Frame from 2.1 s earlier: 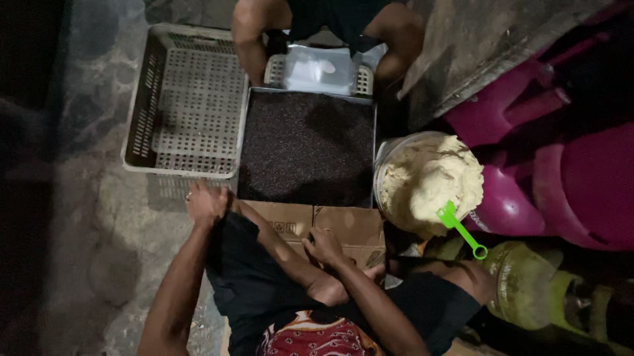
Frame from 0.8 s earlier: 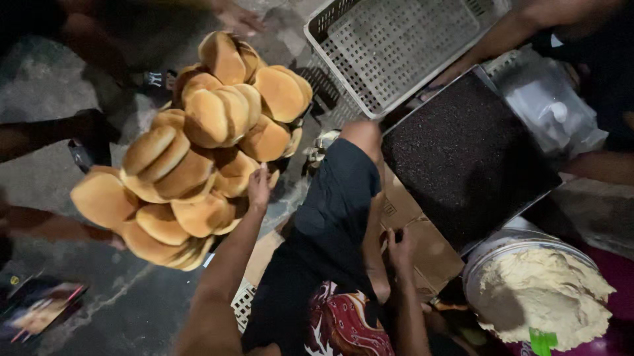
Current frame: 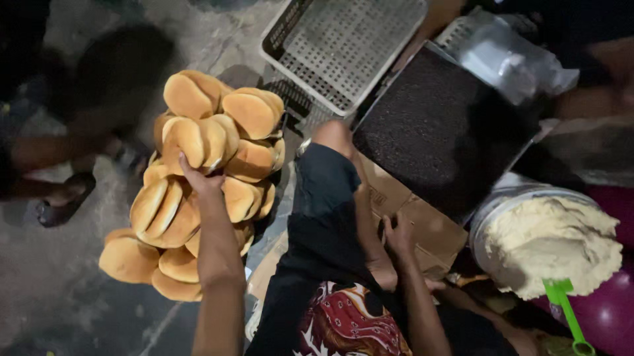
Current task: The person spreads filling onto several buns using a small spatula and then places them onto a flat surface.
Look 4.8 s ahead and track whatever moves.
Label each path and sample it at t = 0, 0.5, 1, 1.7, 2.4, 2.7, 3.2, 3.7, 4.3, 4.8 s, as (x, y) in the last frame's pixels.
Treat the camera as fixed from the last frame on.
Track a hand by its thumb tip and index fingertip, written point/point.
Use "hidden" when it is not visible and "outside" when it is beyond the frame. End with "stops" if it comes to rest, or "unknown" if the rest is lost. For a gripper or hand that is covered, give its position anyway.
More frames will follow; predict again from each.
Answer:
stack of golden buns: (199, 143) (401, 188) (425, 203) (418, 219) stops
stack of golden buns: (253, 112) (253, 112) (253, 112) (253, 112) (266, 116) (271, 127) (269, 127) (370, 212) (464, 280) (471, 264)
golden split bun: hidden (239, 143) (239, 143) (221, 132) hidden hidden hidden hidden hidden hidden
left hand: (179, 154)/(195, 142) (315, 175)/(321, 145) (351, 159)/(344, 149) (241, 149)/(194, 141) (262, 124)/(248, 86) (265, 134)/(279, 92) (265, 136)/(277, 104) (354, 235)/(367, 184) (444, 303)/(447, 266) (460, 310)/(445, 263)
right hand: (385, 214)/(391, 218) (419, 220)/(431, 194) (426, 206)/(439, 183) (460, 213)/(482, 201) (444, 224)/(462, 216) (435, 248)/(461, 235) (456, 293)/(481, 284) (414, 305)/(474, 269) (466, 293)/(473, 280) (454, 275)/(506, 274)

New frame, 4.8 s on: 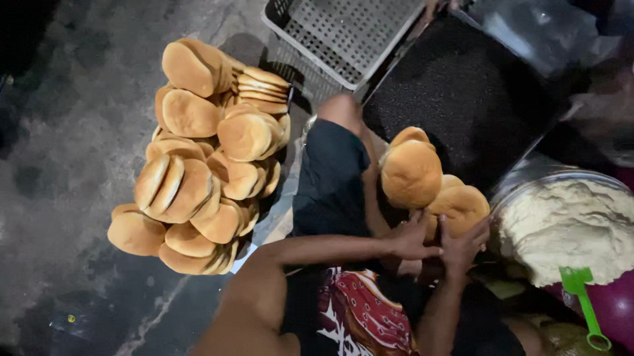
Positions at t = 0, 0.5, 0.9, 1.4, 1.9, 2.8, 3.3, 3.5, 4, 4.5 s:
stack of golden buns: (457, 209) (444, 224) stops
stack of golden buns: (250, 133) (253, 134) (243, 139) (250, 135) (423, 259) (476, 248) (474, 251) (469, 254) (466, 258) (453, 256)
stack of golden buns: (196, 67) (196, 67) (196, 67) (196, 67) (196, 67) (196, 67) (200, 84) (180, 91) (195, 89) (272, 132)
left hand: (442, 251)/(431, 209) (257, 133)/(258, 93) (248, 119)/(259, 93) (264, 118)/(268, 84) (401, 257)/(411, 224) (243, 126)/(227, 127) (184, 85)/(189, 35) (208, 90)/(211, 58) (203, 102)/(214, 80) (248, 145)/(269, 114)
right hand: (441, 222)/(492, 219) (446, 238)/(482, 235) (446, 278)/(474, 279) (408, 256)/(446, 251) (469, 317)/(494, 267) (488, 257)/(507, 246) (481, 253)/(506, 242) (479, 256)/(505, 244) (473, 270)/(502, 261) (462, 267)/(491, 257)

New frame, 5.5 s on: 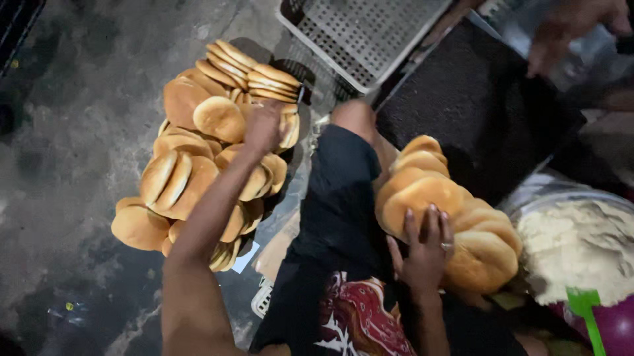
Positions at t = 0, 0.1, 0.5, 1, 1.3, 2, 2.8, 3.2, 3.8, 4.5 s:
stack of golden buns: (421, 203) (420, 201) (429, 206) (435, 213) (427, 210) stops
stack of golden buns: (221, 119) (221, 112) (254, 127) (277, 112) (433, 253) (484, 272) (485, 274) (474, 276) (499, 280) (499, 280)
stack of golden buns: (254, 173) (254, 173) (254, 173) (254, 173) (254, 173) (254, 173) (255, 187) (250, 133) (403, 239) (428, 224)
stack of golden buns: (176, 183) (176, 183) (176, 183) (176, 183) (176, 183) (176, 183) (176, 183) (176, 183) (176, 183) (193, 180)
left hand: (286, 124)/(281, 104) (256, 107)/(258, 91) (260, 126)/(265, 106) (275, 126)/(259, 106) (388, 261)/(395, 217) (330, 195)/(334, 173) (245, 191)/(244, 162) (244, 139)/(242, 114) (401, 234)/(382, 190) (235, 186)/(175, 165)
right hand: (390, 238)/(410, 212) (390, 237)/(410, 211) (400, 239)/(421, 214) (393, 248)/(436, 221) (421, 292)/(485, 257) (478, 274)/(537, 267) (481, 281)/(534, 274) (468, 280)/(518, 272) (447, 319)/(540, 296) (416, 245)/(454, 214)

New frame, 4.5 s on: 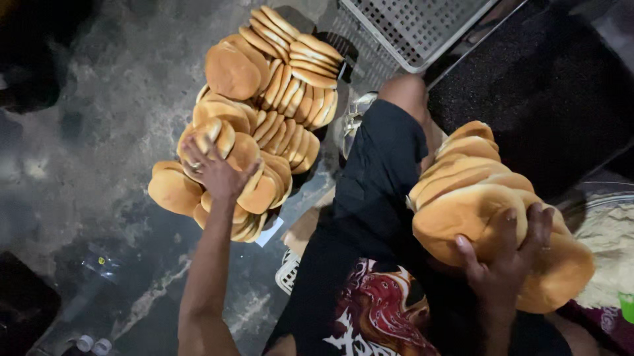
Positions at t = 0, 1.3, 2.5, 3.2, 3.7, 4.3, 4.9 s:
stack of golden buns: (553, 267) (553, 267) (474, 324) (484, 323) (483, 329) (471, 316) (461, 343)
stack of golden buns: (474, 216) (472, 252) (491, 240) stops
stack of golden buns: (216, 148) (300, 146) (432, 249) (446, 256) (446, 256) (446, 256) hidden
stack of golden buns: (265, 184) (265, 184) (265, 184) (264, 182) (264, 188) (397, 264) (520, 343)
left hand: (259, 159)/(199, 131) (380, 188)/(383, 130) (430, 306)/(477, 271) (292, 180)/(286, 142) (259, 208)/(273, 170) (404, 264)/(428, 194) (527, 327)/(576, 316)
right hand: (457, 237)/(510, 208) (473, 321)/(565, 282) outside/(544, 344) (484, 323)/(538, 324) (481, 327)/(538, 322) (475, 320)/(526, 312) outside

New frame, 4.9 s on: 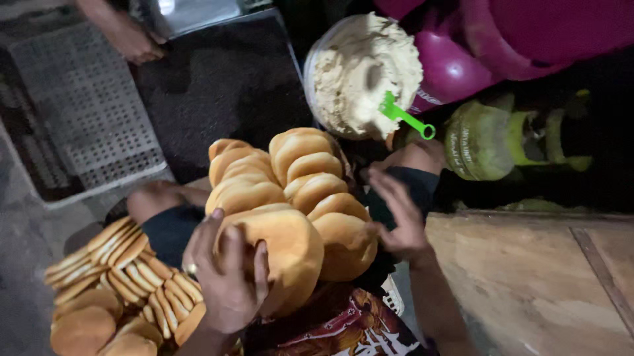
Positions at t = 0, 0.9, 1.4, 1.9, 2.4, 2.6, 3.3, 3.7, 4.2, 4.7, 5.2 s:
green plastic spatula: (405, 116) (438, 134) (389, 144) (386, 142) (398, 125) (332, 131) (301, 157) (294, 157) (322, 139) (308, 125) (281, 130)
stack of golden buns: (272, 255) (271, 242) (265, 242) (271, 245) (270, 269) stops
golden split bun: (277, 262) (322, 219) (320, 220) (314, 230) (253, 149) (252, 150) (226, 150) (234, 151) (236, 151) (236, 159) (237, 151)
left hand: (263, 242)/(236, 221) (341, 281)/(327, 208) (329, 277)/(321, 210) (298, 253)/(326, 208) (247, 152)/(250, 128) (185, 125)/(249, 113) (168, 137)/(232, 111) (193, 136)/(247, 113) (188, 131)/(246, 113) (203, 134)/(253, 123) (218, 120)/(252, 121)
right hand: (360, 229)/(368, 182) (462, 141)/(453, 130) (401, 142)/(403, 137) (398, 142)/(404, 149) (400, 133)/(404, 131) (349, 139)/(347, 126) (320, 157)/(328, 163) (307, 154)/(316, 160) (337, 150)/(327, 143) (332, 132)/(339, 147) (308, 124)/(305, 113)

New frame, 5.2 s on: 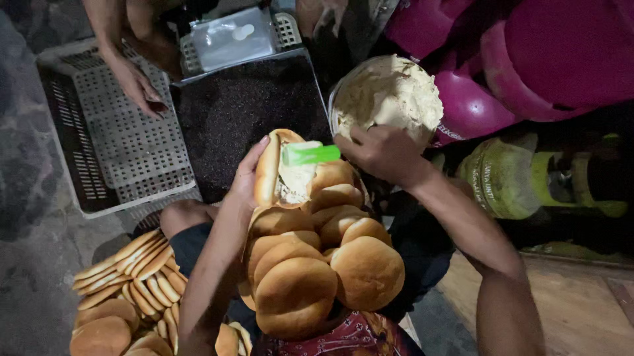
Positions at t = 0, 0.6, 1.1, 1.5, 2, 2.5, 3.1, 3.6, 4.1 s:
green plastic spatula: (321, 154) (323, 170) (353, 153) (408, 160) (399, 161) (427, 143) (430, 176) (429, 164) (428, 157)
golden split bun: (282, 169) (274, 155) (252, 130) (256, 90) (291, 79) (261, 3) stops
golden split bun: (295, 298) (295, 298) (295, 298) (295, 298) (295, 298) (295, 298) (302, 301) (314, 287) (305, 296)
left hand: (264, 140)/(293, 144) (276, 142)/(287, 138) (261, 139)/(263, 132) (259, 112)/(254, 82) (294, 92)/(279, 81) (308, 233)/(293, 204) (292, 311)/(304, 286) (334, 302)/(312, 230) (330, 308)/(346, 269)
right hand: (346, 151)/(344, 141) (351, 162)/(336, 147) (379, 162)/(375, 141) (407, 166)/(410, 159) (400, 170)/(403, 161) (428, 164)/(425, 164) (435, 187)/(441, 197) (433, 177)/(437, 185) (433, 167)/(428, 178)

